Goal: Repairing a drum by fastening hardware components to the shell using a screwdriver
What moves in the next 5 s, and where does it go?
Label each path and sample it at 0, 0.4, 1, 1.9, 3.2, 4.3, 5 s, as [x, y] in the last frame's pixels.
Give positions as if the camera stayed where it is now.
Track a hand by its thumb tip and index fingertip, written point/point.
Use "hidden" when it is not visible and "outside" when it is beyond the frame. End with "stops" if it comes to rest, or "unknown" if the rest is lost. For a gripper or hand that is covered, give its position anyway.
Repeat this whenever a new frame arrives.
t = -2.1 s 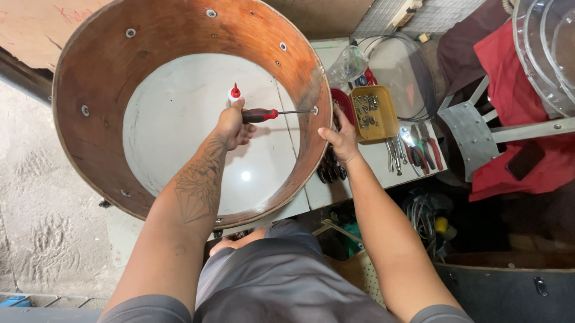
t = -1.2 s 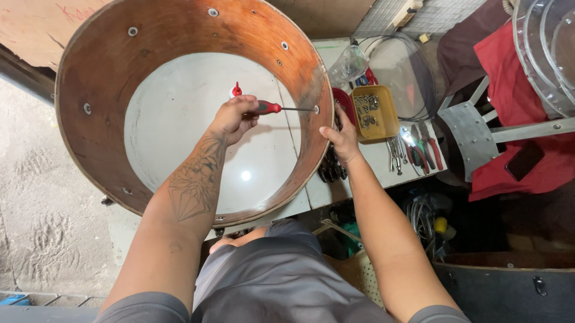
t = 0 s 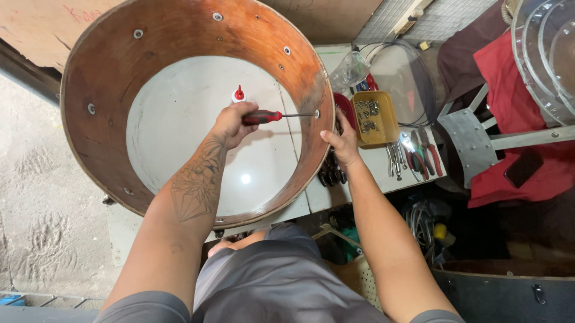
left hand: [257, 105]/[255, 107] [260, 112]/[254, 120] [255, 107]/[258, 129] [257, 107]/[256, 128] [242, 96]/[255, 127] [266, 113]/[256, 115] [259, 104]/[257, 126]

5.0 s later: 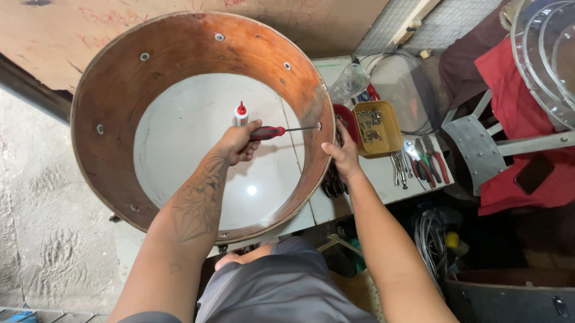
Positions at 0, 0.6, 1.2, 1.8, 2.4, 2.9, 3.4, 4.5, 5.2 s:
left hand: [260, 119]/[259, 140] [252, 113]/[260, 136] [255, 115]/[259, 120] [266, 135]/[257, 124] [245, 107]/[266, 126] [267, 123]/[262, 118] [257, 116]/[261, 136] [268, 126]/[259, 122] [251, 110]/[259, 118]

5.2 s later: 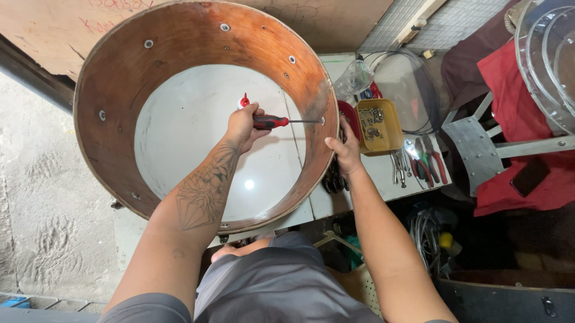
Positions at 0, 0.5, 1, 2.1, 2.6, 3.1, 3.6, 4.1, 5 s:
left hand: [255, 103]/[262, 111] [268, 134]/[262, 117] [251, 100]/[265, 116] [258, 110]/[264, 132] [271, 123]/[260, 112] [264, 109]/[263, 123] [268, 128]/[263, 115] [262, 116]/[264, 127] [267, 117]/[268, 123]

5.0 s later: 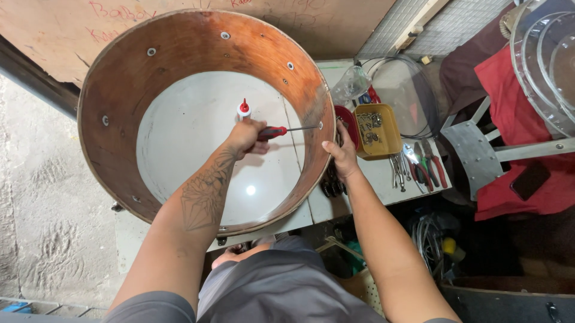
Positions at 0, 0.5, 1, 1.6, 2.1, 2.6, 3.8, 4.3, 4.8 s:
red and black screwdriver: [279, 131] [280, 125] [264, 141] [257, 157] [264, 157] stops
silver screw with washer: [321, 126] [321, 126] [321, 125] [326, 113] [306, 74] [299, 64] stops
left hand: [265, 122]/[267, 129] [273, 125]/[268, 116] [260, 142]/[251, 133] [256, 156]/[247, 148] [288, 161]/[279, 152] [296, 139]/[287, 134] [283, 128]/[276, 124] [296, 131]/[288, 126] [299, 132]/[292, 126]
right hand: [320, 143]/[335, 120] [321, 144]/[335, 122] [322, 142]/[337, 122] [311, 166]/[329, 133] [321, 121]/[324, 89] [363, 90]/[362, 78] [364, 130]/[360, 125] [374, 128]/[361, 123] [387, 120]/[380, 118]

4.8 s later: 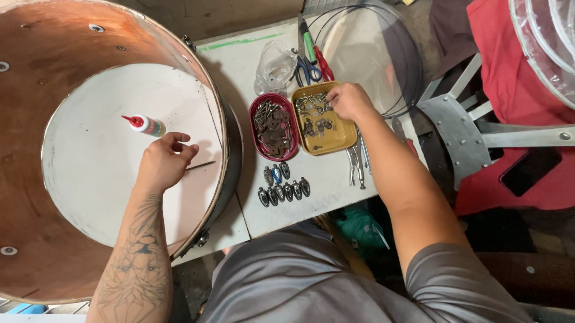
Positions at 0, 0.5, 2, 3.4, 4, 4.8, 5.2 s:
right hand: [334, 105]/[327, 102] [323, 125]/[316, 109] [333, 144]/[332, 116] [323, 127]/[325, 97] [320, 128]/[313, 105] [331, 126]/[316, 109] [329, 125]/[317, 106]

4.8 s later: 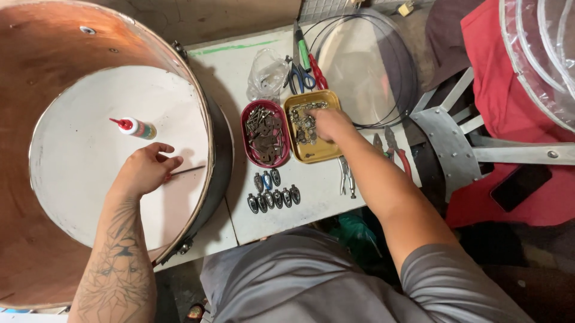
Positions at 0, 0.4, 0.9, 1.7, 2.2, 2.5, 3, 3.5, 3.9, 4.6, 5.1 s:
right hand: [323, 134]/[308, 116] [322, 133]/[310, 113] [319, 140]/[305, 117] [321, 141]/[324, 118] [314, 137]/[325, 114] [309, 156]/[305, 133] [355, 129]/[347, 112] [331, 139]/[317, 133] [322, 142]/[305, 132] [327, 138]/[310, 124] [304, 147]/[301, 143]

